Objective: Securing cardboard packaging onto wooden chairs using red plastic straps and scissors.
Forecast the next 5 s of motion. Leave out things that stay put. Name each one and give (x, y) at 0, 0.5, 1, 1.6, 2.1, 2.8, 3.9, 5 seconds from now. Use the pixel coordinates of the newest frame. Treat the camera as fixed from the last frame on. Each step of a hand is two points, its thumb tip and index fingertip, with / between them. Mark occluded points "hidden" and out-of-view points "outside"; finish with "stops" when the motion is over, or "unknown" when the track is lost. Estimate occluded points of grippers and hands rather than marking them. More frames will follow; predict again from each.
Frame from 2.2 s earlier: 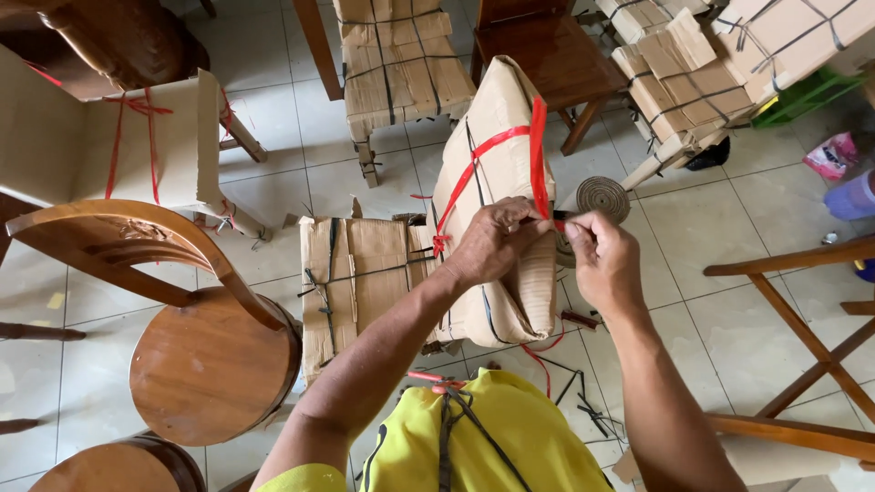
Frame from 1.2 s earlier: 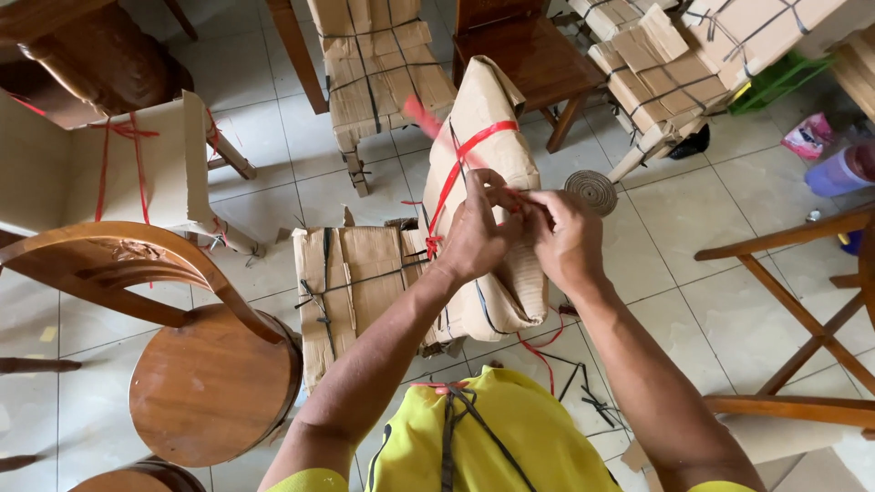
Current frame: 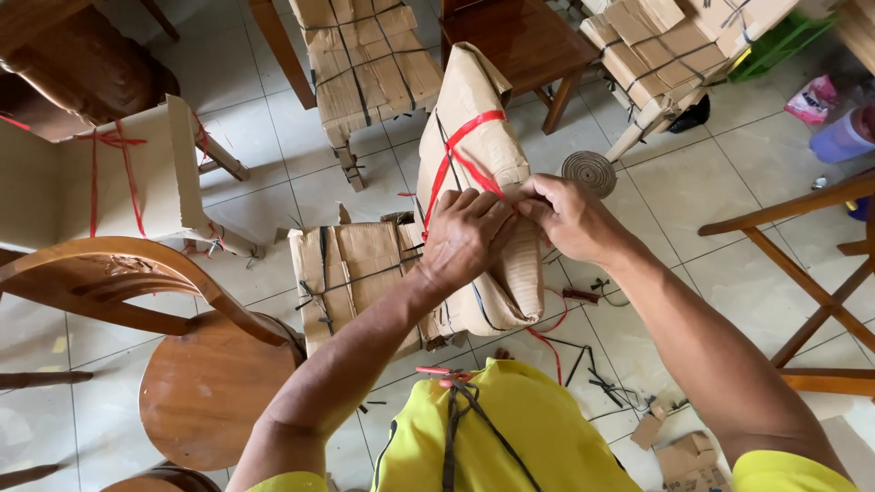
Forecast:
red plastic strap: (498, 193) (502, 205) (502, 206) (508, 207) (509, 204) (507, 213) (524, 184) (522, 210)
left hand: (517, 220)/(503, 217) (520, 222)/(506, 217) (513, 216)/(503, 225) (503, 217)/(500, 212) (506, 219)/(502, 209) (503, 233)/(496, 217) (525, 230)/(514, 208) (499, 178)/(499, 212)
right hand: (517, 203)/(514, 209) (513, 205)/(506, 216) (516, 212)/(518, 211) (545, 212)/(533, 201) (526, 207)/(517, 205) (523, 214)/(513, 217) (508, 196)/(514, 213) (607, 158)/(597, 198)

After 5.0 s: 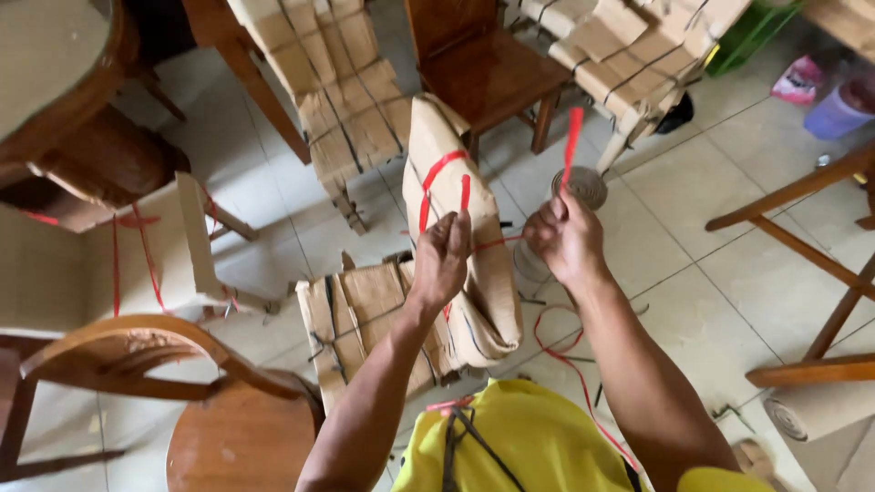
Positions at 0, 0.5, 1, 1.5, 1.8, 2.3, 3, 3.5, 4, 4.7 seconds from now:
red plastic strap: (492, 242) (488, 221) (490, 231) (496, 222) (496, 225) (483, 230) (473, 230) (480, 239) (475, 234) (484, 242)
left hand: (463, 216)/(470, 247) (502, 234)/(498, 261) (498, 237)/(488, 219) (486, 248)/(476, 211) (488, 256)/(473, 213) (489, 258)/(478, 217) (474, 245)/(474, 222) (482, 252)/(478, 238) (482, 251)/(482, 246) (472, 260)/(466, 262)
right hand: (565, 182)/(563, 220) (490, 215)/(491, 199) (507, 256)/(518, 234) (494, 235)/(506, 220) (495, 232)/(516, 220) (495, 234)/(486, 224) (498, 251)/(489, 252) (488, 239)/(483, 242) (491, 234)/(489, 246) (530, 235)/(536, 244)

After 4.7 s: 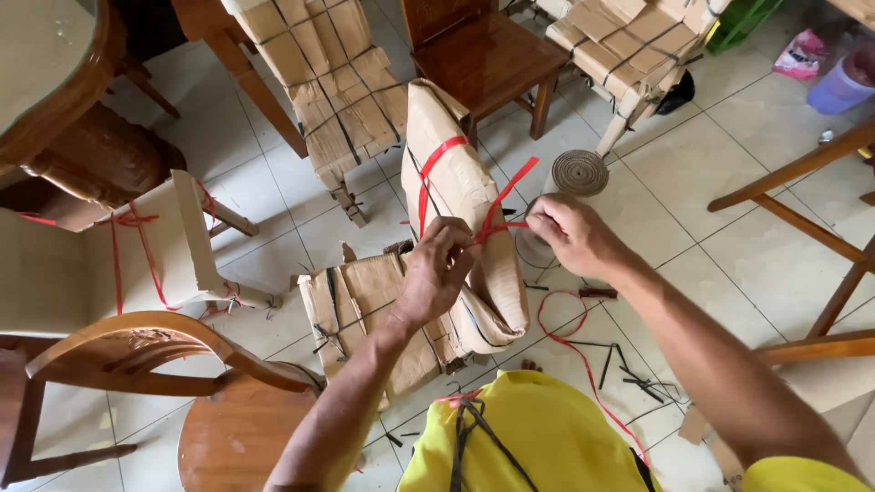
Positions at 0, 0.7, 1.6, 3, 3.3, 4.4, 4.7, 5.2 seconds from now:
cardboard-wrapped chair with red and black ties: (418, 264) (418, 264) (418, 264) (498, 256) (475, 301) (450, 288) (450, 304) (449, 302)
red plastic strap: (487, 230) (496, 237) (488, 256) (498, 275) stops
left hand: (475, 248)/(470, 251) (488, 255)/(479, 254) (441, 254)/(443, 242) (575, 434)/(569, 409) outside (448, 377)/(447, 377) (455, 389)/(455, 386) (461, 408)/(458, 401)
right hand: (533, 221)/(539, 231) (537, 175)/(530, 194) (531, 183)/(535, 173) (598, 171)/(609, 109) (609, 306)/(622, 278) (487, 335)/(517, 318) (495, 343)/(517, 324) (522, 331)/(527, 307)

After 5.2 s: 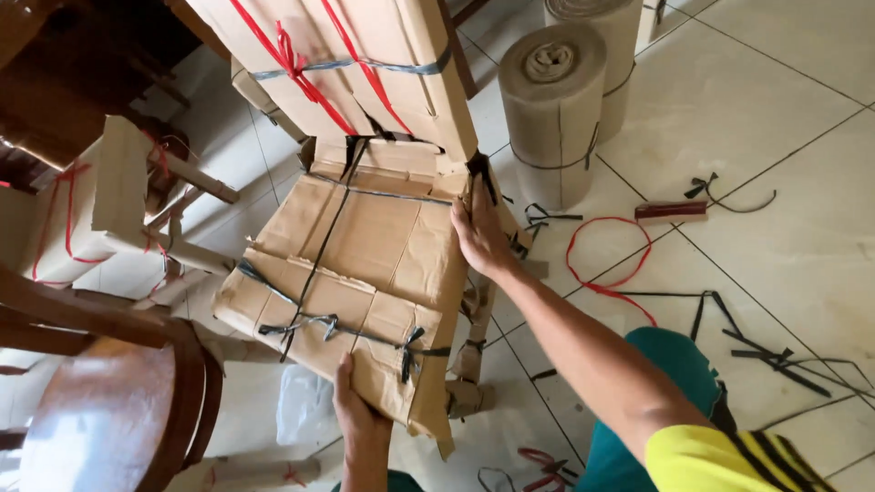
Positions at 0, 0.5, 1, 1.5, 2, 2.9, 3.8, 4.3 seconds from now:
cardboard-wrapped chair with red and black ties: (369, 198) (343, 230) (323, 244) (322, 254) (323, 266) (327, 258) (325, 261) (324, 269)
left hand: (348, 353)/(359, 347) (280, 378)/(299, 370) (245, 381)/(268, 380) (237, 387)/(187, 382) (416, 293)/(402, 281) (427, 286)/(403, 268) (420, 292)/(401, 263) (271, 373)/(216, 369)
right hand: (456, 201)/(475, 166) (441, 263)/(427, 213) (443, 224)/(419, 233) (450, 270)/(434, 252) (449, 271)/(447, 253) (434, 281)/(442, 249) (512, 368)/(510, 351) (514, 308)/(519, 276)

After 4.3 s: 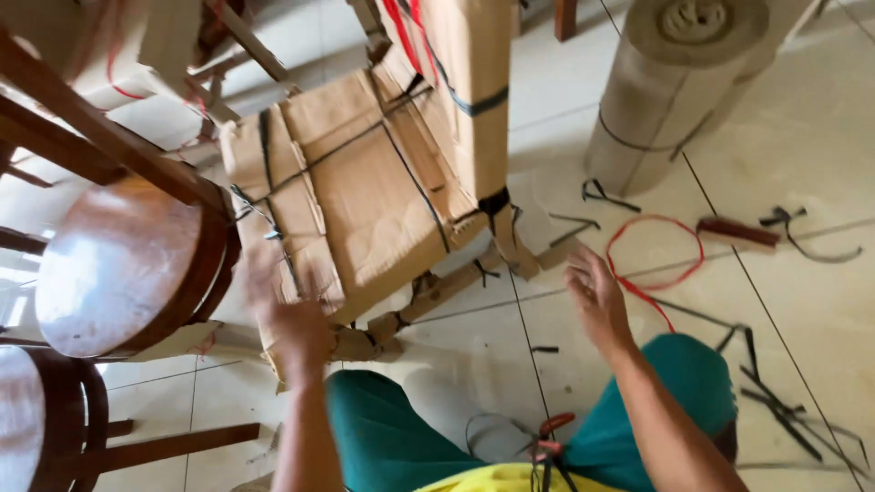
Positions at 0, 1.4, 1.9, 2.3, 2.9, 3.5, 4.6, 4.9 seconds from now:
cardboard-wrapped chair with red and black ties: (390, 171) (468, 78) (459, 95) (492, 70) (512, 62) (494, 68) (501, 160) (486, 153)
left hand: (309, 259)/(256, 237) (332, 311)/(301, 283) (318, 189)/(304, 201) (395, 232)/(384, 247) (401, 267)/(418, 264) (409, 154)/(446, 160) (399, 253)/(358, 212) (402, 247)/(370, 190)
right hand: (567, 276)/(582, 246) (545, 250)/(586, 202) (537, 243)/(577, 202) (675, 132)/(700, 95) (726, 79)/(742, 69) (670, 98)/(709, 63) (728, 166)/(734, 164) (715, 164)/(741, 161)

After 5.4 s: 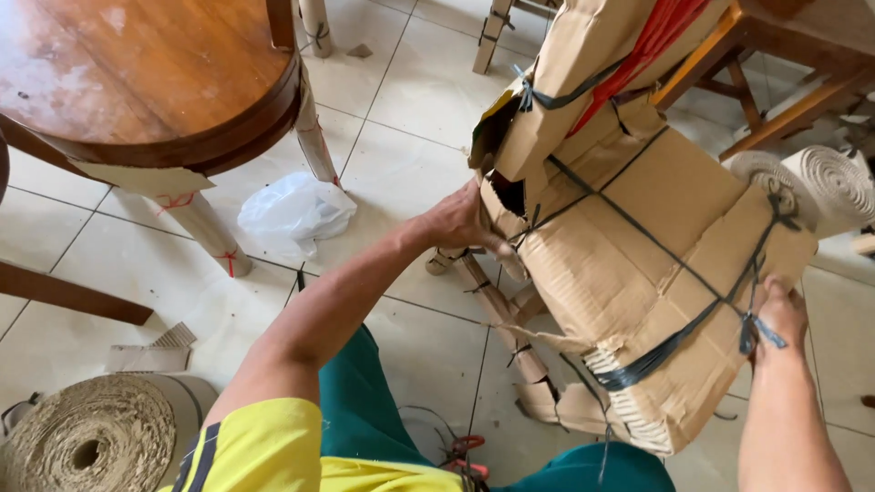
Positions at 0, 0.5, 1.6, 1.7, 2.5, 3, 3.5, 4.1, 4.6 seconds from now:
cardboard-wrapped chair with red and black ties: (615, 205) (618, 202) (635, 255) (642, 248) (614, 246) (648, 272) (629, 286) (634, 281) (641, 275)
left hand: (508, 250)/(497, 173) (520, 241)/(486, 164) (548, 310)/(527, 253) (550, 302)/(525, 258) (506, 299)/(512, 293) (495, 311)/(511, 248) (483, 318)/(500, 266) (498, 311)/(504, 246) (507, 315)/(520, 266)
right hand: (774, 280)/(762, 279) (756, 287)/(753, 293) (548, 306)/(558, 298) (548, 291)/(554, 284) (511, 265)/(513, 246) (498, 275)/(514, 275) (511, 291)/(524, 265) (535, 295)/(534, 275) (534, 292)/(513, 294)

